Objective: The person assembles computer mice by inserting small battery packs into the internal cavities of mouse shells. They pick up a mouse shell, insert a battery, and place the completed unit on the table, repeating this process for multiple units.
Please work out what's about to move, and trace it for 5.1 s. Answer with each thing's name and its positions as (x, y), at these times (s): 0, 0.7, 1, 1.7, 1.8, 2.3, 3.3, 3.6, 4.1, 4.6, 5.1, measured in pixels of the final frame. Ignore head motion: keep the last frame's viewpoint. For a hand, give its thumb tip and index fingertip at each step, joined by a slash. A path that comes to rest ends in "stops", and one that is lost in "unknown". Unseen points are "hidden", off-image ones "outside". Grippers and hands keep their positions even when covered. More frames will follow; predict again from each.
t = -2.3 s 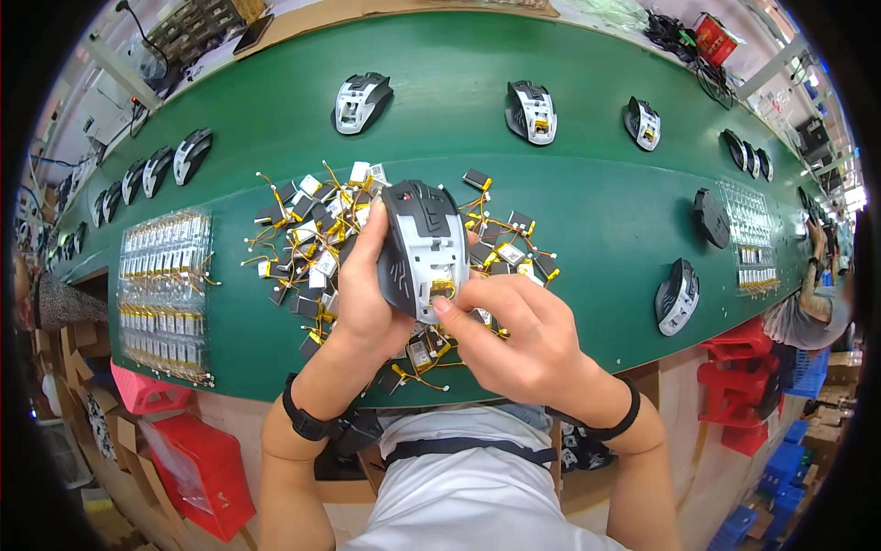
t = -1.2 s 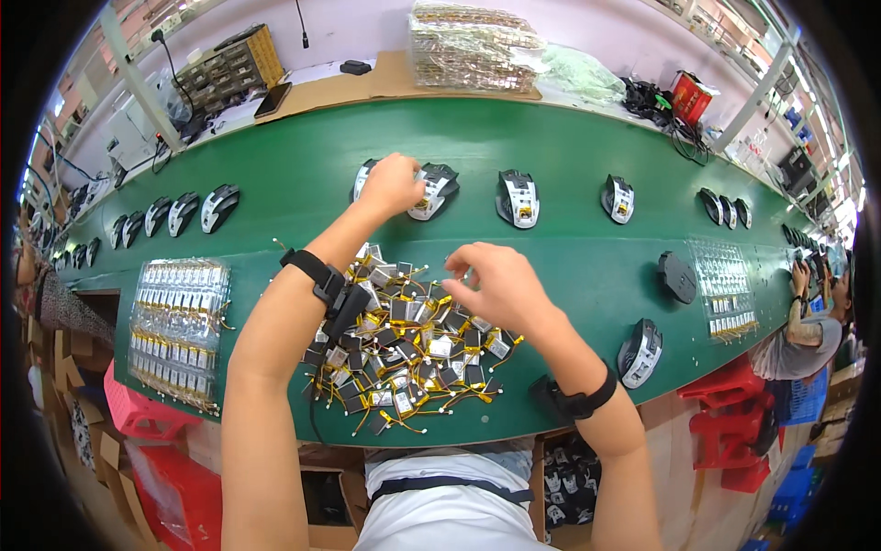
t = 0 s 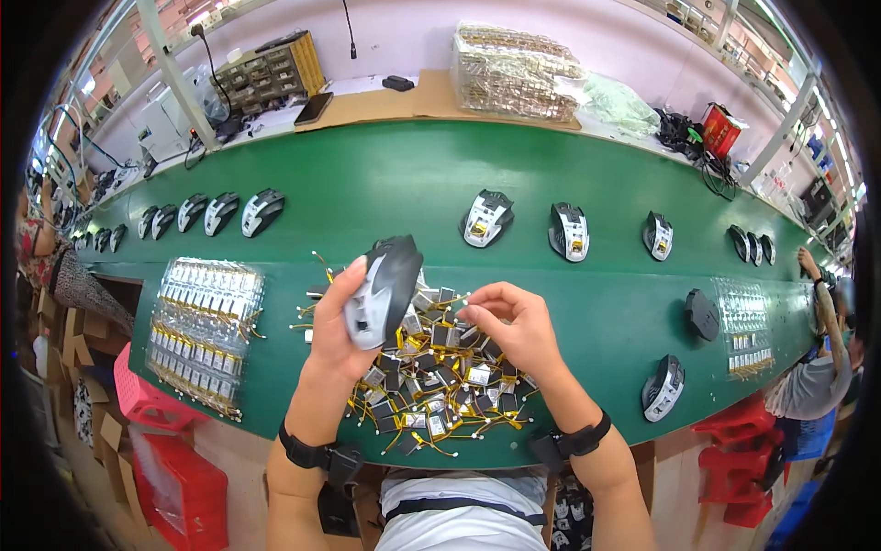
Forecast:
black and silver mouse shell: (383, 291) (411, 322) (417, 322) (409, 354) (411, 355) (412, 348) (388, 358) (341, 354) (358, 318) (377, 338) (398, 344)
small battery pack with wires: hidden (498, 354) (475, 370) hidden hidden hidden hidden hidden hidden hidden hidden
left hand: (359, 259)/(387, 253) (372, 286)/(414, 263) (379, 289)/(421, 270) (368, 325)/(417, 309) (368, 327)/(417, 314) (373, 319)/(417, 315) (355, 332)/(401, 323) (310, 343)/(345, 312) (301, 357)/(334, 289) (333, 341)/(365, 279) (357, 335)/(390, 276)
right hand: (471, 308)/(472, 304) (465, 347)/(470, 340) (455, 362)/(459, 355) (450, 393)/(447, 385) (452, 399)/(449, 387) (439, 388)/(437, 383) (420, 422)/(428, 410) (409, 402)/(414, 378) (394, 378)/(393, 388) (420, 378)/(418, 392) (432, 384)/(427, 398)

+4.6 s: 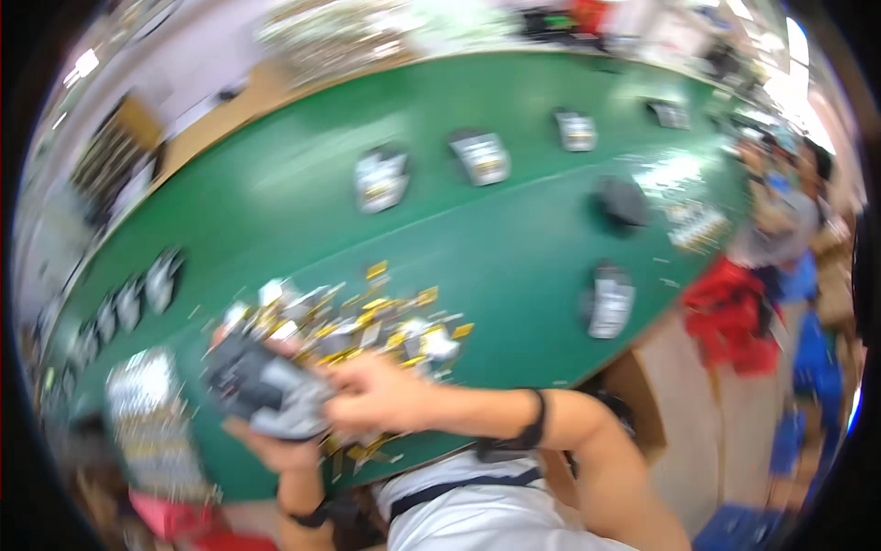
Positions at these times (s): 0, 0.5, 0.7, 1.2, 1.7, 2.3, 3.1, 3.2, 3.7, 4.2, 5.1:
black and silver mouse shell: (267, 387) (296, 387) (274, 374) (311, 359) (310, 355) (319, 349) (337, 345) (338, 339) (307, 349) (296, 347) (254, 344)
small battery pack with wires: hidden hidden (403, 396) (373, 373) (348, 373) (360, 375) (368, 363) (364, 361) (349, 361) (333, 360) (252, 344)
left hand: (219, 420)/(225, 335) (228, 409)/(241, 321) (196, 399)/(228, 312) (228, 366)/(278, 319) (223, 363)/(266, 321) (224, 362)/(273, 321) (238, 361)/(280, 327) (239, 351)/(286, 322) (212, 388)/(252, 333) (204, 381)/(235, 329) (220, 352)/(255, 317)
right hand: (326, 409)/(336, 420) (337, 412)/(343, 425) (343, 418)/(340, 406) (331, 389)/(318, 354) (340, 409)/(297, 383) (331, 413)/(309, 398) (320, 403)/(317, 388) (327, 407)/(311, 393) (305, 403)/(299, 398) (289, 412)/(285, 409) outside

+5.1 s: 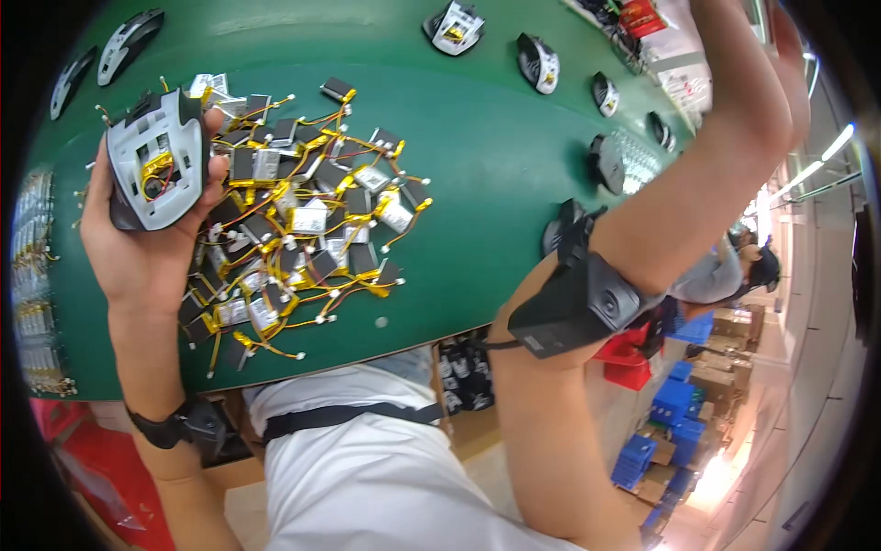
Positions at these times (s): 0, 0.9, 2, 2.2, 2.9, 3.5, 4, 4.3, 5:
black and silver mouse shell: (157, 158) (168, 155) (176, 156) (216, 163) (239, 159) (421, 15) stops
black and silver mouse shell: (129, 44) (129, 44) (129, 44) (129, 44) (129, 44) (129, 44) (190, 12) (186, 15) (164, 148)
small battery pack with wires: (156, 157) (166, 151) (180, 158) (237, 205) (281, 197) (434, 26) stops
left hand: (117, 133)/(188, 88) (131, 136)/(185, 96) (125, 128)/(199, 88) (104, 141)/(205, 66) (104, 145)/(217, 75) (150, 105)/(185, 85) (216, 6)/(170, 3) (215, 16)/(171, 6) (119, 103)/(151, 88)

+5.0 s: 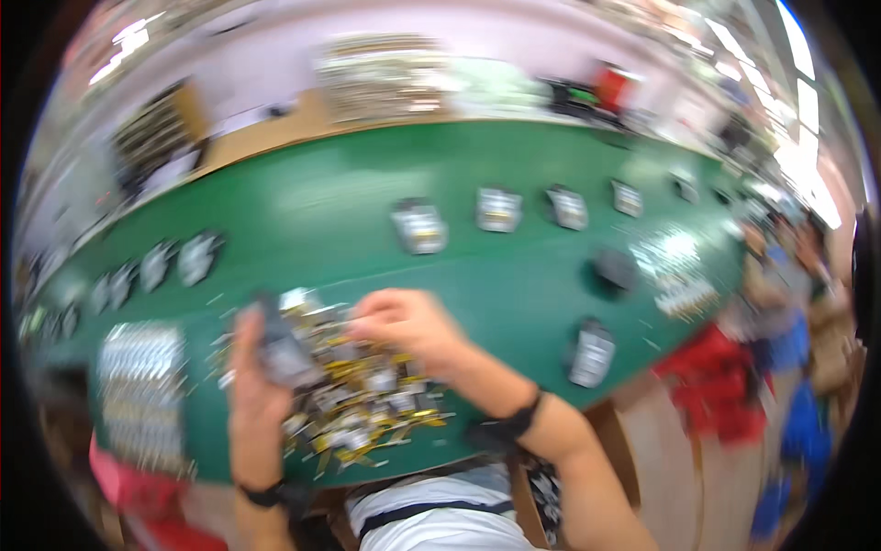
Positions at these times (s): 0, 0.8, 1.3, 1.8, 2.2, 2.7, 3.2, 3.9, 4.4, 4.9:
black and silver mouse shell: (282, 344) (287, 366) (293, 373) (301, 363) (285, 347) (302, 359) (310, 362) stops
left hand: (245, 317)/(262, 307) (266, 353)/(299, 328) (276, 361)/(299, 336) (259, 348)/(284, 328) (239, 335)/(287, 307) (245, 336)/(299, 313) (258, 337)/(305, 322) (262, 338)/(299, 328) (260, 341)/(306, 330) (262, 343)/(308, 331)
right hand: (353, 327)/(350, 322) (344, 336)/(348, 330) (346, 333)/(354, 333) (359, 335)/(361, 335) (351, 380)/(355, 375) (345, 386)/(334, 377) (358, 393)/(347, 380) (344, 396)/(342, 392) (355, 411)/(343, 399) (356, 411)/(337, 396)

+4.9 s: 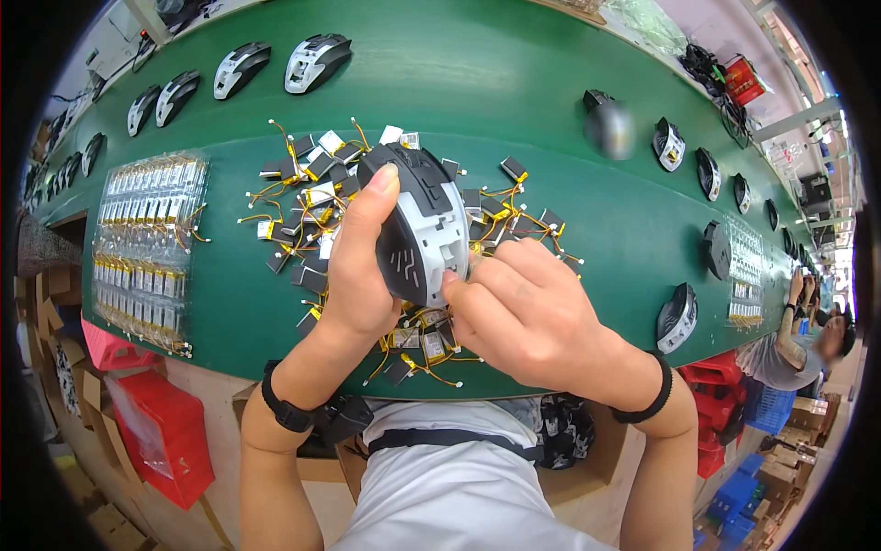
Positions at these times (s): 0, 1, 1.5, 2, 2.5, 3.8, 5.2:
black and silver mouse shell: (417, 226) (412, 241) (425, 258) (402, 219) (418, 224) (433, 232) (390, 218)
small battery pack with wires: hidden hidden hidden (546, 276) (456, 253) (456, 278) (416, 243)
left hand: (369, 171)/(439, 177) (375, 282)/(406, 132) (407, 328)/(403, 153) (332, 193)/(421, 139) (354, 178)/(441, 160) (375, 175)/(461, 172) (333, 177)/(415, 166)
right hand: (472, 308)/(462, 283) (474, 303)/(460, 301) (459, 310)/(467, 312) (527, 292)/(516, 260) (456, 275)/(473, 228) (489, 310)/(471, 287) (452, 292)/(435, 266)

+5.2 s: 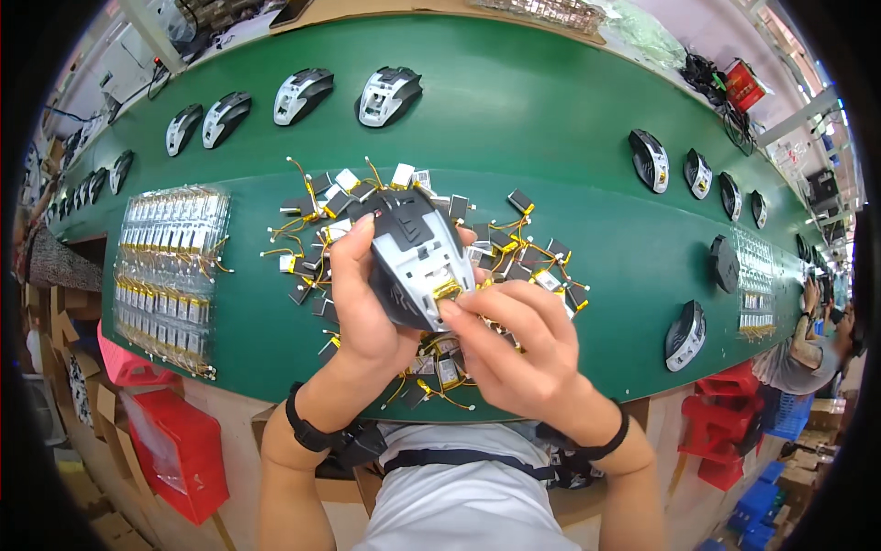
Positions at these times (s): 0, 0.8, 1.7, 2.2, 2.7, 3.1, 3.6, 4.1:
black and silver mouse shell: (417, 259) (437, 270) (534, 141) (556, 116) stops
black and silver mouse shell: (390, 95) (390, 95) (390, 95) (390, 95) (453, 66) (735, 209) (402, 218) (388, 270)
small battery pack with wires: (443, 285) (460, 305) (539, 173) (537, 126) stops
small battery pack with wires: hidden hidden hidden hidden hidden (515, 267) (530, 279) (505, 292)
left hand: (360, 219)/(439, 207) (385, 217)/(457, 222) (521, 110)/(521, 123) (484, 95)/(452, 67) (437, 99)/(395, 64) (418, 144)/(449, 130) (429, 258)/(420, 147) (443, 313)/(400, 178)
right hand: (476, 329)/(461, 306) (486, 337)/(467, 318) outside (547, 239)/(552, 234) (511, 235)/(516, 232) (535, 252)/(530, 250) (480, 256)/(491, 256) (460, 272)/(482, 274)

